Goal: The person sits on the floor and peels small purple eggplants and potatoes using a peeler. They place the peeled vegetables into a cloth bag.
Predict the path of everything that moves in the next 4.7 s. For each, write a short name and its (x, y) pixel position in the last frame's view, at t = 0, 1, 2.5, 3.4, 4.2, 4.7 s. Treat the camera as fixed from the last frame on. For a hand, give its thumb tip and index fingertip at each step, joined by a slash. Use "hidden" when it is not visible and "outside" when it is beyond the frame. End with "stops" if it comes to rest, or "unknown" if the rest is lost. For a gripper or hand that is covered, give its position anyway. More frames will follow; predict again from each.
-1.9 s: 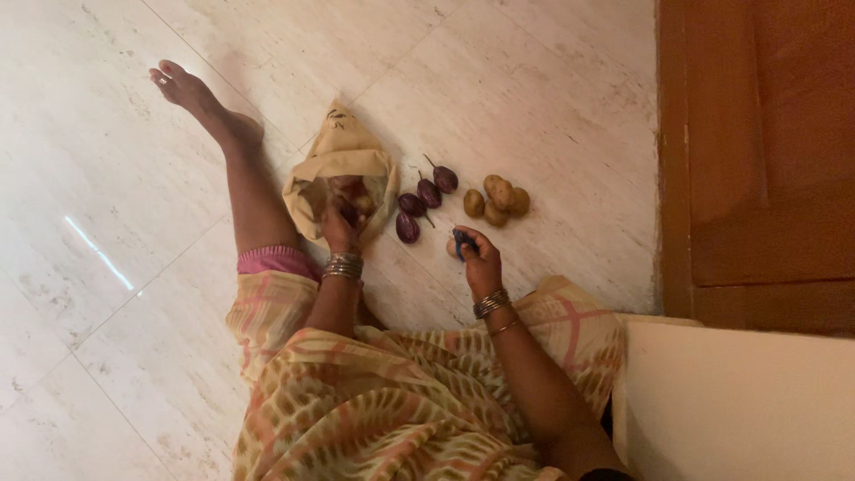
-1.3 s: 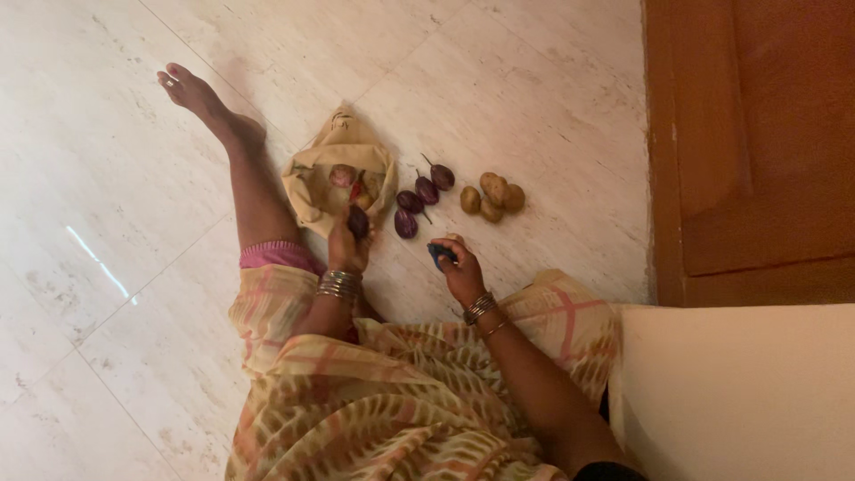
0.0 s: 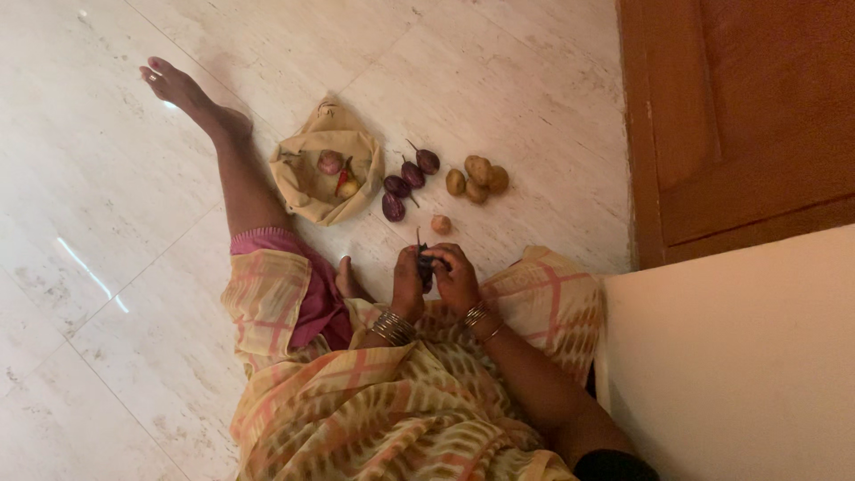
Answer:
small purple eggplant: (422, 269) (403, 250) (424, 261) (421, 258) (415, 260) (405, 250)
left hand: (410, 250)/(425, 251) (385, 237)/(403, 235) (416, 245)/(428, 248) (413, 242)/(421, 252) (406, 242)/(415, 247) (387, 237)/(407, 238)
right hand: (436, 264)/(428, 255) (421, 273)/(413, 264) (438, 253)/(432, 247) (431, 252)/(431, 242) (427, 260)/(429, 245) (417, 272)/(414, 258)

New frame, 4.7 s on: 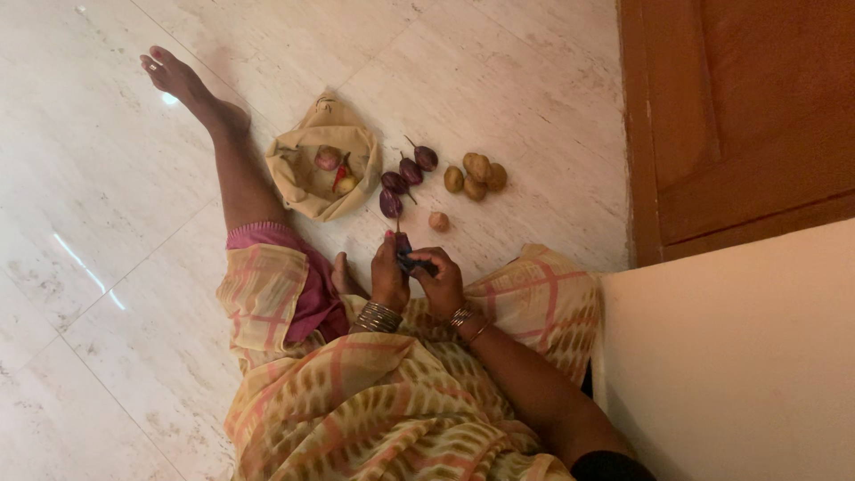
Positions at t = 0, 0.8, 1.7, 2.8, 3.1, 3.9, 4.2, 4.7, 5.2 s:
small blue cloth: (414, 266) (430, 244) (434, 242) (433, 241) (422, 253) (420, 249) (427, 250) (432, 241) (433, 245)
small purple eggplant: (402, 249) (415, 249) (419, 247) (419, 243) (408, 238) (404, 237) (413, 237) stops
left hand: (384, 235)/(404, 237) (412, 239)/(422, 235) (412, 239)/(422, 238) (416, 243)/(418, 232) (410, 239)/(415, 231) (404, 239)/(407, 226) (406, 240)/(409, 224) (415, 244)/(416, 230) (409, 241)/(413, 231)
right hand: (415, 271)/(412, 257) (434, 247)/(434, 237) (437, 241)/(433, 234) (439, 247)/(439, 237) (424, 258)/(425, 248) (424, 258)/(423, 247) (431, 251)/(428, 242) stops

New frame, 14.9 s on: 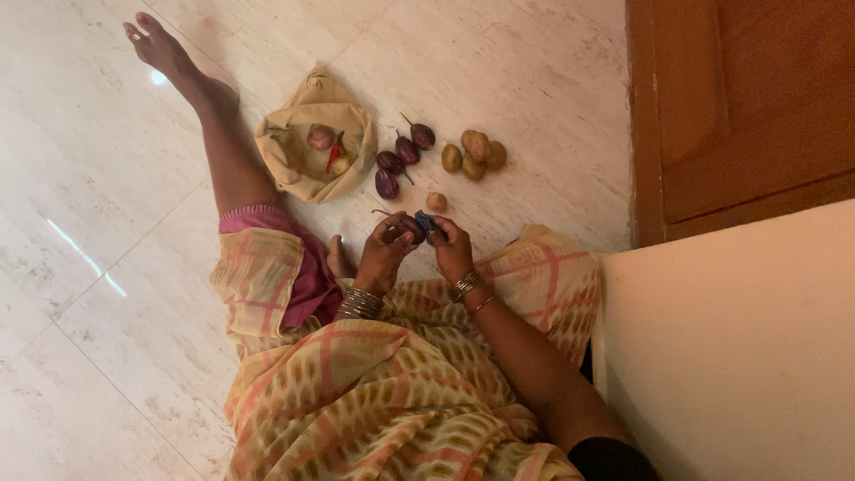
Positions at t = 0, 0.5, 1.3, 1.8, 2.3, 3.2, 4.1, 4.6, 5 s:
small blue cloth: (426, 224) (423, 227) (414, 232) (427, 228) (441, 224) (436, 219) (437, 224) (430, 225) (411, 240)
small purple eggplant: (410, 231) (407, 231) (402, 231) (410, 229) (404, 168) hidden (411, 179) stops
small yellow potato: (341, 164) (341, 164) (341, 164) (341, 164) (341, 164) (341, 164) (376, 202) (396, 223) (405, 232)
left hand: (408, 233)/(405, 213) (408, 235)/(402, 213) (406, 237)/(399, 211) (409, 234)/(404, 211) (420, 179)/(401, 166) (421, 175)/(393, 150) (346, 162)/(333, 144) (392, 218)/(392, 211) (392, 223)/(408, 221)
right hand: (431, 229)/(426, 218) (430, 231)/(425, 219) (430, 242)/(415, 224) (431, 233)/(423, 222) (442, 225)/(439, 212) (439, 225)/(436, 209) (439, 228)/(437, 212) (430, 234)/(431, 213) (423, 251)/(415, 238)

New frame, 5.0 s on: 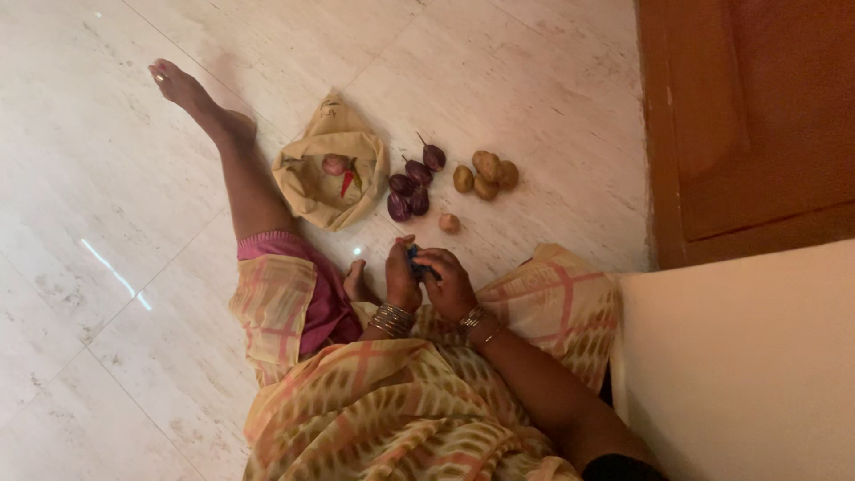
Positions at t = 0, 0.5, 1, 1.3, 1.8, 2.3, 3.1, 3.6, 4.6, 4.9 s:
small blue cloth: (415, 261) (431, 251) (419, 252) (431, 243) (419, 256) (438, 236) (437, 236) (419, 248) (427, 244) (430, 242)
small yellow potato: (409, 252) (420, 263) (408, 243) (419, 245) (411, 244) (432, 253) (426, 250) (403, 241) stops
left hand: (397, 243)/(413, 240) (409, 255)/(418, 238) (413, 254)/(399, 226) (420, 259)/(414, 229) (418, 257)/(410, 228) (433, 263)/(427, 232) (427, 259)/(419, 231) (408, 249)/(399, 225) (402, 247)/(403, 228) (401, 245)/(405, 228)
right hand: (428, 271)/(420, 259) (432, 257)/(428, 247) (434, 258)/(419, 245) (445, 248)/(432, 236) (436, 257)/(419, 249) (447, 243)/(439, 229) (442, 245)/(438, 234) (435, 252)/(423, 237) (440, 247)/(436, 234) (440, 246)/(445, 223)

